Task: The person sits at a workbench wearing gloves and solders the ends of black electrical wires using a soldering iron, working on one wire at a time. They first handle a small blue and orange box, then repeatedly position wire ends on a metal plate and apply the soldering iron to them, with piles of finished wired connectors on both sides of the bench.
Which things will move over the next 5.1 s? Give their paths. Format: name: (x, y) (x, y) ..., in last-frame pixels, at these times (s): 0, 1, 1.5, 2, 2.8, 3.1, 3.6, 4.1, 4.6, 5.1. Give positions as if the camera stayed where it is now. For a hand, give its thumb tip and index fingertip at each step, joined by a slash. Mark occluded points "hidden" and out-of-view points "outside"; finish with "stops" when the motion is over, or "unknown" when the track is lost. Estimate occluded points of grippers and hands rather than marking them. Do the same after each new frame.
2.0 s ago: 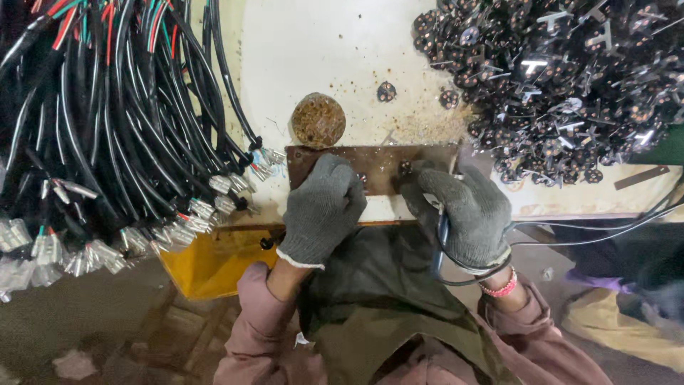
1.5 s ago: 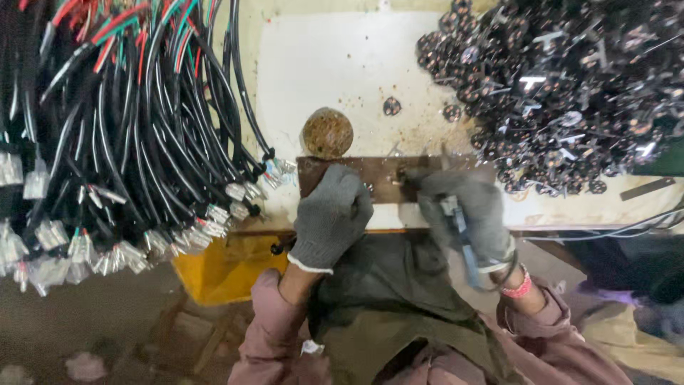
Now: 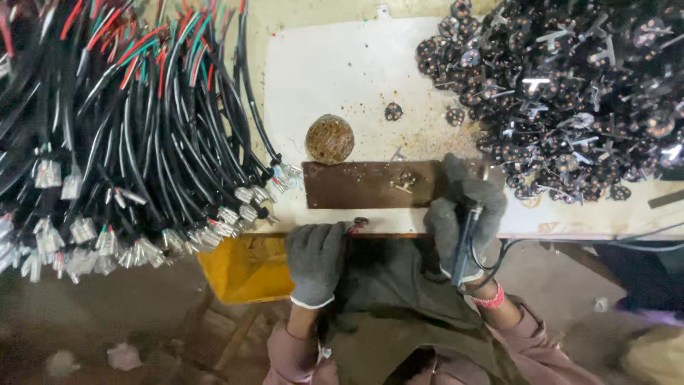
soldering iron with blue handle: (471, 222) (464, 211) (531, 253) (449, 242) (456, 244) (456, 241) (461, 252) (444, 251) (455, 239) (445, 213)
black cable with colored leads: hidden (202, 186) (414, 243) (381, 226) (384, 235) (367, 225) (390, 231) (381, 231) (382, 238) (314, 187)
left hand: (354, 233)/(348, 217) (195, 196)/(178, 178) (387, 253)/(394, 236) (382, 230)/(382, 221) (382, 241)/(379, 230) (375, 234)/(371, 218) (383, 239)/(384, 224) (376, 233)/(379, 222) (387, 235)/(387, 228) (332, 175)/(325, 178)
right hand: (433, 204)/(463, 188) (442, 198)/(454, 184) (446, 232)/(454, 222) (411, 231)/(422, 212) (406, 233)/(425, 218) (402, 234)/(424, 218) (409, 230)/(439, 215) (400, 245)/(416, 215) (401, 229)/(427, 206) (412, 197)/(439, 180)

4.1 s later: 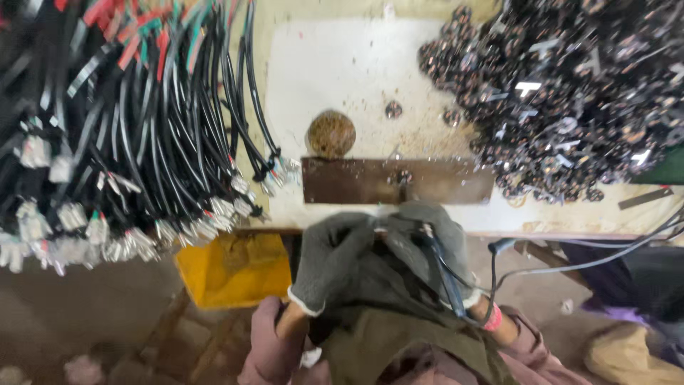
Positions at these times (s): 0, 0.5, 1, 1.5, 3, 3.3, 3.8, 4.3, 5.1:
soldering iron with blue handle: (435, 248) (447, 235) (438, 211) (433, 221) (439, 241) (436, 240) (425, 247) (429, 240) (429, 237)
black cable with colored leads: (374, 229) (376, 236) (309, 184) (339, 204) (354, 210) (354, 209) (355, 209) (303, 242) (296, 244)
small round black contact plate: (403, 178) (403, 178) (406, 174) (379, 198) (377, 182) stops
left hand: (369, 231)/(372, 220) (380, 233)/(380, 226) (329, 171)/(321, 174) (350, 201)/(347, 194) (372, 203)/(368, 193) (372, 201)/(370, 190) (375, 201)/(371, 192) stops
right hand: (393, 243)/(408, 213) (394, 226)/(420, 204) (405, 195)/(432, 179) (397, 209)/(411, 192) (412, 231)/(413, 219) (413, 230)/(412, 219) (402, 239)/(407, 220) (405, 233)/(408, 218) (405, 234)/(408, 216)

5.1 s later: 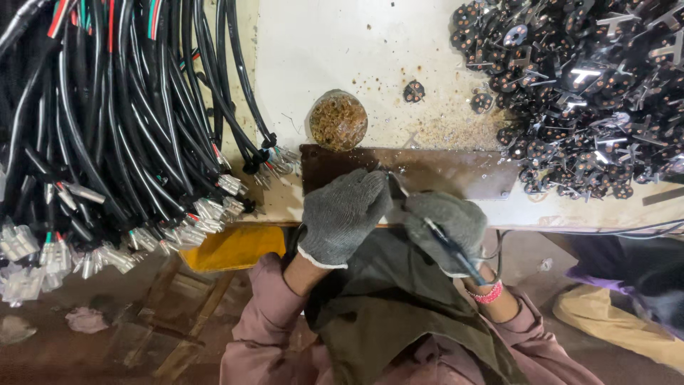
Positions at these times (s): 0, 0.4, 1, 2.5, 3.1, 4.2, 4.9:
soldering iron with blue handle: (436, 230) (433, 230) (435, 230) (424, 196) (415, 231) (445, 244) (468, 229)
black cable with colored leads: (296, 237) (295, 236) (295, 235) (300, 235) (302, 236) (377, 209) (373, 211)
small round black contact plate: (386, 174) (386, 174) (386, 174) (396, 179) (394, 173) (393, 195) (393, 188)
left hand: (385, 188)/(382, 182) (385, 188)/(380, 184) (385, 193)/(383, 180) (391, 193)/(381, 194) (389, 190)/(380, 188) (382, 219)/(385, 207) (388, 218)/(388, 208)
right hand: (410, 224)/(415, 206) (408, 225)/(413, 207) (415, 219)/(420, 204) (407, 183)/(410, 166) (396, 224)/(401, 212) (411, 222)/(420, 211) (406, 214)/(436, 189)

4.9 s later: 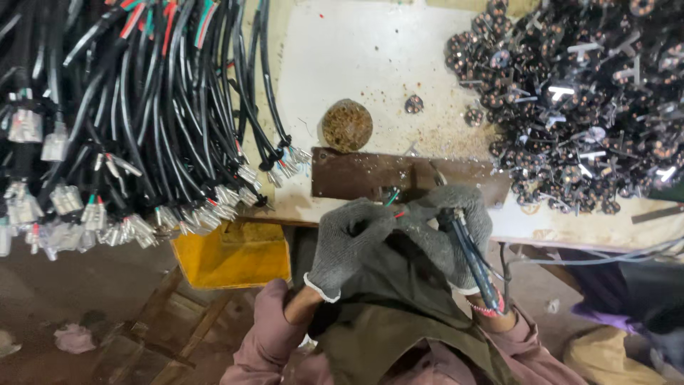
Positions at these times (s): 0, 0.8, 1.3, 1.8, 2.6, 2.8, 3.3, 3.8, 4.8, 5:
soldering iron with blue handle: (465, 237) (431, 233) (429, 226) (429, 223) (441, 252) (433, 251) (430, 250) (433, 252) (434, 247) (479, 233)
black cable with colored leads: (374, 217) (363, 221) (373, 202) (381, 195) (374, 201) (374, 204) (300, 237) stops
small round black contact plate: (393, 194) (374, 193) (388, 189) stops
left hand: (388, 223)/(388, 215) (376, 224)/(375, 218) (382, 204)/(380, 193) (381, 198)/(380, 188) (380, 195)/(377, 191) (387, 193)/(379, 191) (389, 191)/(383, 193) (388, 193)/(382, 194) (386, 198)/(382, 194) (382, 195)/(379, 192)
right hand: (406, 223)/(434, 198) (405, 224)/(415, 206) (398, 206)/(413, 191) (391, 205)/(411, 186) (421, 230)/(422, 216) (410, 239)/(417, 226) (409, 239)/(415, 223) (410, 241)/(417, 225) (409, 237)/(417, 222) (449, 230)/(454, 222)

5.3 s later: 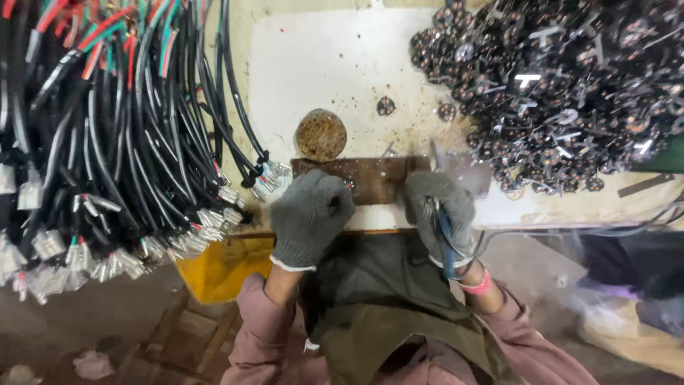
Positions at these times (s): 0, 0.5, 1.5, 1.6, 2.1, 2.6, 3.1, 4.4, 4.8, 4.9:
soldering iron with blue handle: (441, 214) (437, 205) (470, 254) (472, 257) (465, 211) (460, 208) (469, 235) (438, 236) (438, 228) (443, 225)
black cable with colored leads: (335, 199) (331, 197) (299, 243) (298, 245) (363, 222) hidden hidden hidden hidden hidden
black cable with colored leads: (233, 86) (233, 86) (233, 86) (233, 86) (233, 86) (226, 89) (371, 237) (370, 235) (374, 224) (376, 224)
small round black contact plate: (348, 183) (347, 184) (383, 191) (383, 192) (411, 210) hidden hidden hidden hidden hidden
left hand: (342, 190)/(338, 193) (342, 189)/(339, 191) (377, 199)/(370, 201) (379, 199)/(372, 201) (347, 210)/(344, 180) (265, 136)/(256, 138) (348, 275)/(351, 245) (373, 238)/(374, 228) (369, 223)/(371, 216) (375, 228)/(377, 218)
right hand: (422, 192)/(425, 185) (423, 194)/(421, 168) (435, 231)/(439, 211) (439, 233)/(441, 212) (435, 185)/(457, 175) (431, 189)/(447, 181) (412, 217)/(416, 204) (394, 238)/(411, 211) (398, 222)/(417, 196) (396, 221)/(418, 196)

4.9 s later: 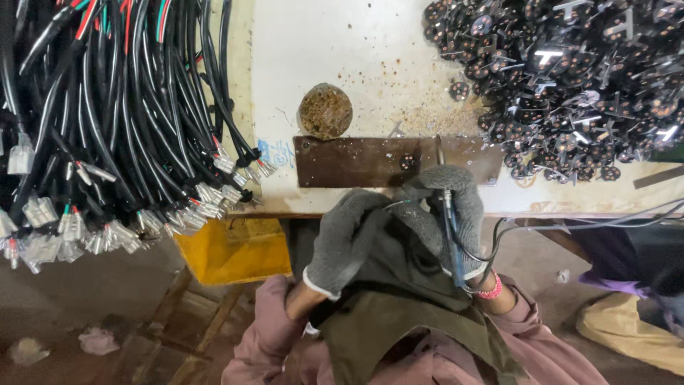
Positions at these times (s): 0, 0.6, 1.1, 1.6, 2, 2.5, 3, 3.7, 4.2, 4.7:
soldering iron with blue handle: (449, 212) (457, 217) (439, 199) (448, 203) (431, 202) (449, 217) (436, 216) (432, 219) stops
black cable with colored leads: (379, 209) (333, 203) (325, 192) (354, 180) (343, 184) (349, 186) (352, 189) (294, 232) stops
small round black contact plate: (407, 163) (407, 163) (408, 168) (399, 169) (373, 166) stops
left hand: (379, 213)/(381, 203) (353, 188)/(349, 183) (342, 188)/(340, 186) (371, 178)/(366, 171) (359, 182)/(357, 173) (362, 182)/(360, 174) (366, 179)/(362, 176) (378, 183)/(372, 177) stops
right hand: (401, 207)/(425, 181) (424, 184)/(448, 174) (407, 190)/(424, 172) (402, 189)/(426, 168) (387, 184)/(404, 167) (414, 204)/(416, 191) (410, 207)/(409, 195) (406, 213)/(408, 200) (407, 212)/(409, 194) (404, 217)/(405, 199)

